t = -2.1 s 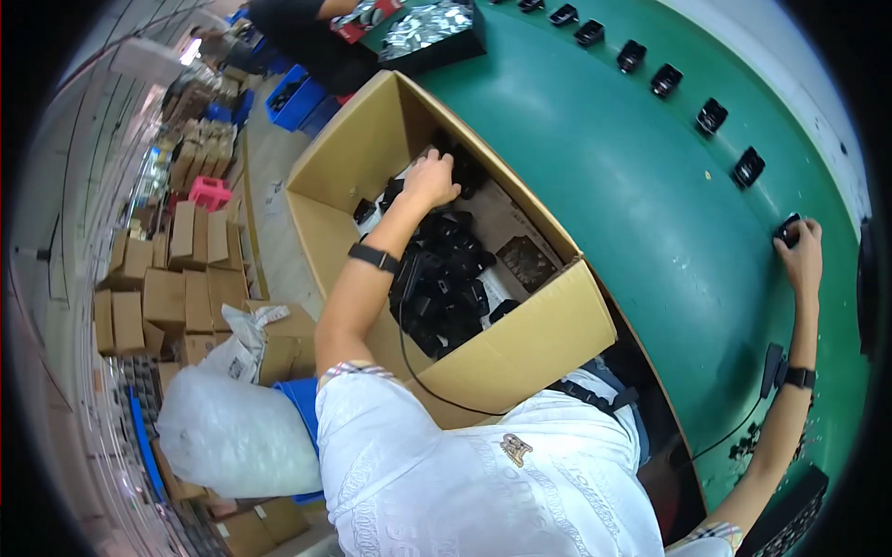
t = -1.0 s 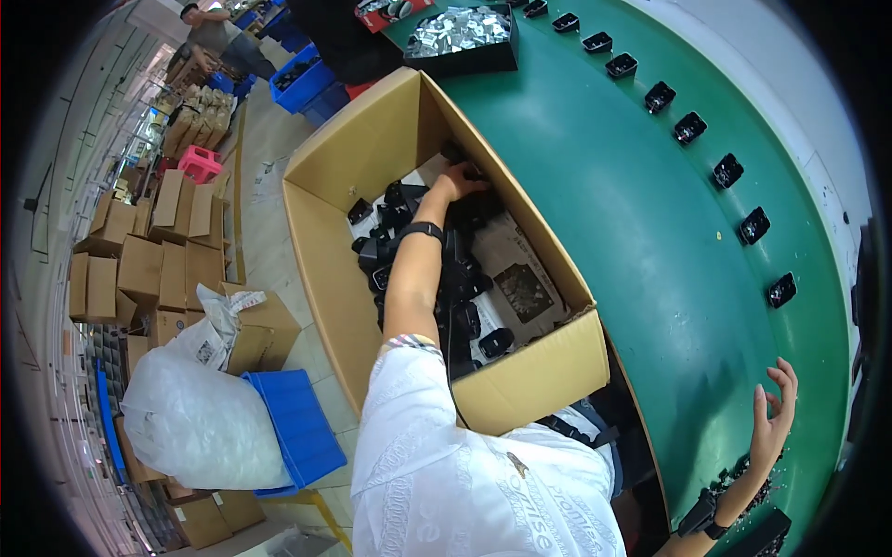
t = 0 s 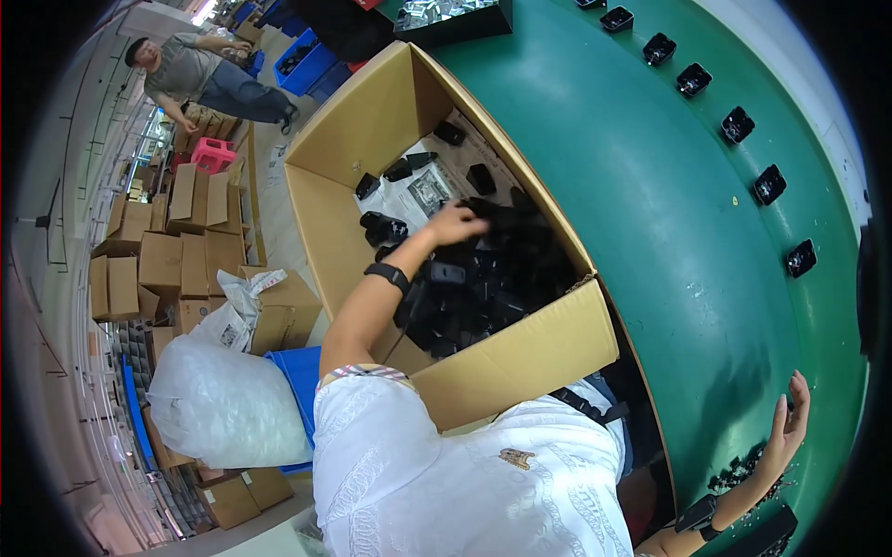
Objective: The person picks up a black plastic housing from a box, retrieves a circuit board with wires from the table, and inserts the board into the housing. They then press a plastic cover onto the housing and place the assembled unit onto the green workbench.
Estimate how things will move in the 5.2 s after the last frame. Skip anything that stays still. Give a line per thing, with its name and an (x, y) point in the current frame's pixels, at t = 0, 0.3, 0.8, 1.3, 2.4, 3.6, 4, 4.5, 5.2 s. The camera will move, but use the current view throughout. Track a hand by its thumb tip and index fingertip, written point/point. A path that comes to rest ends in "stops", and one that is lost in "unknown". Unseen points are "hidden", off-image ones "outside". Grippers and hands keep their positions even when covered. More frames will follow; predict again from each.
black plastic housing: hidden hidden hidden hidden (746, 341) (730, 337) (750, 348) (771, 353) (769, 339)
small circuit board with wires: hidden hidden hidden hidden (780, 355) (751, 371) (786, 384) (771, 367) (766, 349)
left hand: (488, 228)/(477, 221) (505, 261)/(494, 230) (502, 191)/(501, 168) (456, 172)/(461, 159) (751, 341)/(759, 343) (765, 350)/(743, 334) (790, 332)/(764, 348) (812, 320)/(789, 341) (809, 298)/(786, 336)
right hand: (786, 402)/(796, 379) (783, 401)/(792, 379) (778, 416)/(787, 396) (776, 469)/(789, 460) (795, 351)/(790, 339) (757, 368)/(762, 367) (791, 386)/(797, 382) (768, 377)/(803, 384) (770, 366)/(778, 363)

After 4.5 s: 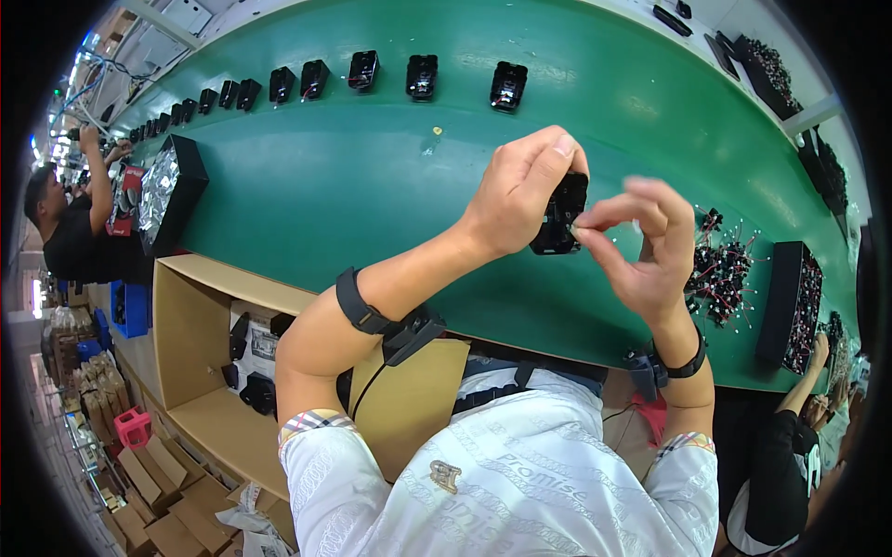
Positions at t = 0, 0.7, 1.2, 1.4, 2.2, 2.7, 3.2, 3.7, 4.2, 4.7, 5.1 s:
black plastic housing: (559, 214) (551, 202) (553, 198) (553, 199) (551, 229) (555, 216) (553, 201) (556, 205) (553, 217) (571, 181) (553, 170)
small circuit board with wires: (570, 227) (547, 218) (551, 211) (547, 213) (547, 225) (548, 233) (550, 226) (535, 219) hidden hidden hidden
left hand: (565, 136)/(575, 178) (550, 121)/(570, 175) (551, 122)/(563, 169) (550, 124)/(557, 169) (585, 156)/(562, 184) (572, 155)/(564, 187) (555, 134)/(566, 173) (563, 142)/(565, 171) (561, 141)/(567, 165) (569, 129)/(558, 146) (535, 115)/(525, 107)
right hand: (585, 233)/(624, 199) (577, 220)/(572, 216) (570, 222)/(567, 204) (567, 226)/(564, 204) (551, 239)/(550, 222) (562, 239)/(568, 234) (562, 228)/(571, 222) (549, 221)/(559, 216) (544, 243)/(553, 209) (600, 171)/(574, 169) (568, 172)/(546, 164)

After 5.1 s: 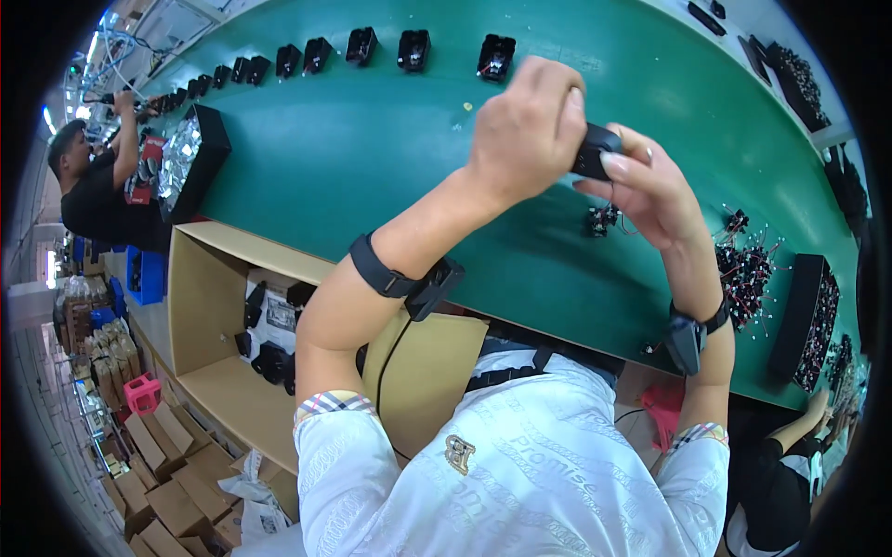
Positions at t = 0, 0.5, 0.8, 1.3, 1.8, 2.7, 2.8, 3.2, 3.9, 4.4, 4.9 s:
black plastic housing: (595, 152) (558, 70) (571, 78) (560, 76) stops
black plastic housing: hidden hidden hidden hidden hidden (466, 264) (543, 268) (671, 232) (673, 225) (624, 250) (624, 255)
small circuit board with wires: (649, 348) (649, 348) (649, 348) (649, 348) (657, 333) (654, 277) (651, 277) (641, 289) (643, 301) (641, 282) (621, 262)
left hand: (580, 95)/(568, 87) (227, 270)/(237, 269) (315, 286)/(302, 270) (318, 302)/(307, 286) (306, 298)/(296, 284) (425, 183)/(433, 179) (527, 205)/(523, 184) (604, 282)/(644, 246) (660, 269)/(697, 213) (613, 302)/(655, 221) (614, 283)/(660, 220)
right hand: (609, 156)/(587, 146) (552, 96)/(563, 78) (564, 101)/(581, 80) (680, 341)/(690, 326) (657, 339)/(662, 332) (650, 279)/(663, 255) (651, 278)/(666, 253) (651, 298)/(650, 284) (650, 307)/(652, 300) (645, 287)/(654, 281) (624, 274)/(633, 263)

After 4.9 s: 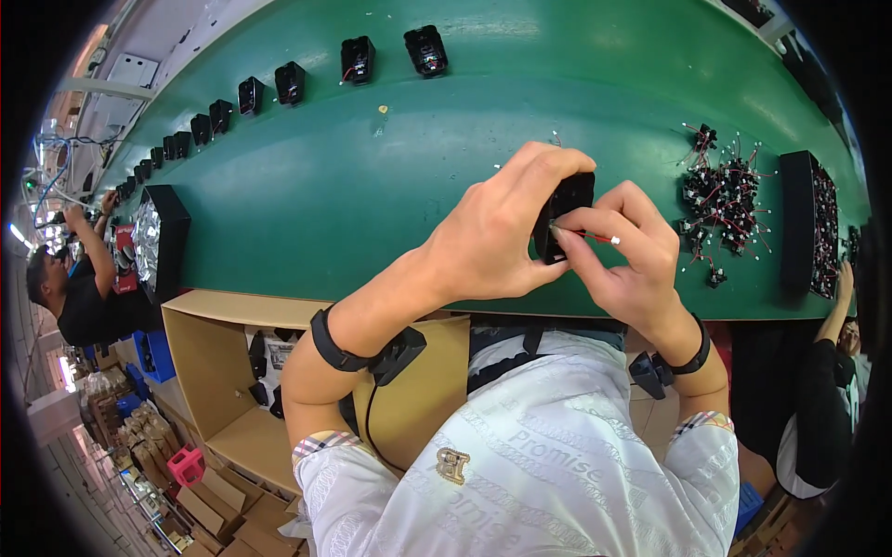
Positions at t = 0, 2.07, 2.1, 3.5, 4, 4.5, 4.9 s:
black plastic housing: (563, 216) (555, 219) (556, 219) (559, 246) (555, 240) (524, 39) (463, 41)
left hand: (564, 249)/(588, 164) (555, 254)/(525, 198) (555, 252)/(525, 198) (571, 286)/(529, 240) (561, 271)/(535, 207) (502, 189)/(472, 128) (497, 180)/(473, 154)
right hand: (572, 236)/(575, 221) (593, 205)/(550, 202) (593, 210)/(551, 204) (592, 251)/(587, 268) (589, 257)/(579, 265) (540, 81)/(543, 54) (468, 67)/(473, 48)

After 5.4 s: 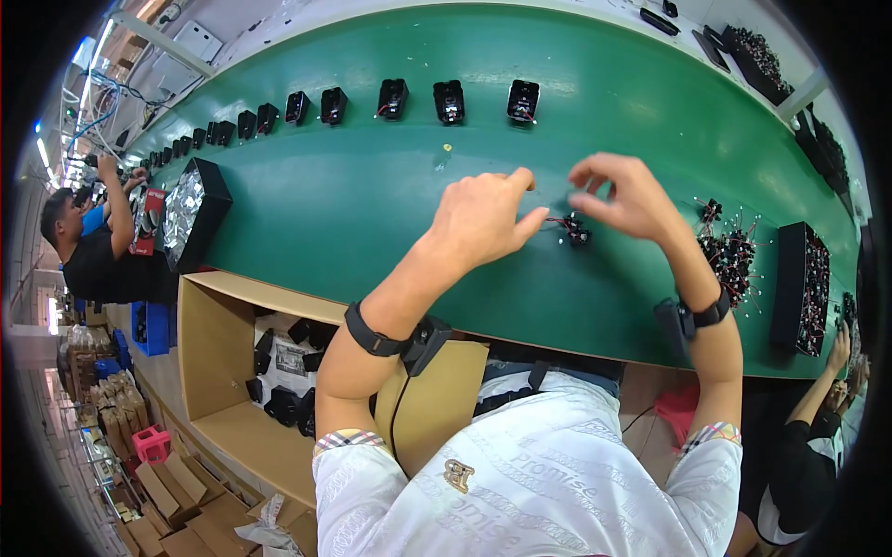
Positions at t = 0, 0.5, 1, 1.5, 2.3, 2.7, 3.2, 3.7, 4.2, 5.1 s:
black plastic housing: hidden hidden hidden hidden (239, 235) (477, 168) (527, 202) (533, 192) (534, 187) (537, 167)
small circuit board with wires: (571, 224) (593, 226) (587, 217) (603, 214) (589, 211) (589, 211) (593, 203) (553, 210) (527, 219) hidden
left hand: (538, 213)/(521, 191) (254, 223)/(261, 226) (333, 308)/(321, 291) (316, 305)/(311, 303) (209, 212)/(243, 231) (444, 95)/(519, 159) (528, 152)/(546, 200) (525, 150)/(551, 183) (519, 148)/(533, 165) (502, 136)/(534, 150)
right hand: (577, 200)/(576, 173) (598, 230)/(590, 215) (605, 214)/(593, 204) (593, 221)/(588, 208) (617, 250)/(620, 204) (619, 214)/(619, 197) (597, 205)/(595, 201) (570, 215)/(573, 206) (547, 222)/(547, 219) (548, 220)/(550, 185)

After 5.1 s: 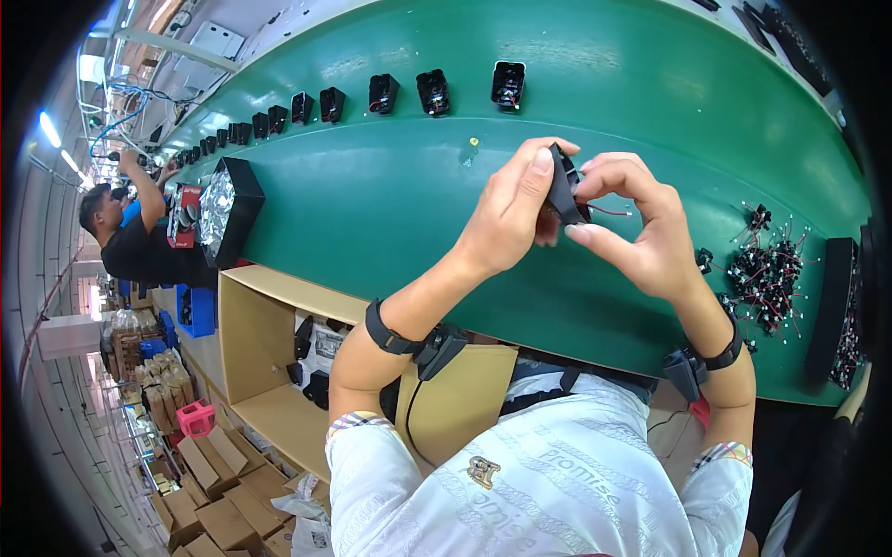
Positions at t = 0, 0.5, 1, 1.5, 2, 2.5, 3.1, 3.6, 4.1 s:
black plastic housing: (564, 185) (562, 202) (564, 90) (578, 97) (570, 101) stops
black plastic housing: hidden hidden hidden hidden hidden hidden (344, 235) (565, 179) (586, 209)
small circuit board with wires: (559, 216) (559, 216) (559, 216) (559, 216) (558, 227) (587, 211) (582, 210) (602, 218) (610, 201)
left hand: (528, 140)/(568, 151) (550, 152)/(555, 130) (348, 181)/(339, 156) (325, 298)/(314, 291) (374, 307)/(366, 288) (371, 323)/(359, 310) (357, 240)/(336, 202) (568, 206)/(558, 155) (578, 227)/(570, 180)
right hand: (581, 232)/(584, 195) (585, 228)/(591, 186) (572, 112)/(571, 94) (590, 111)/(584, 94) (575, 228)/(560, 212) (592, 224)/(606, 228) (584, 216)/(584, 201) (605, 218)/(608, 211) (623, 208)/(624, 201)

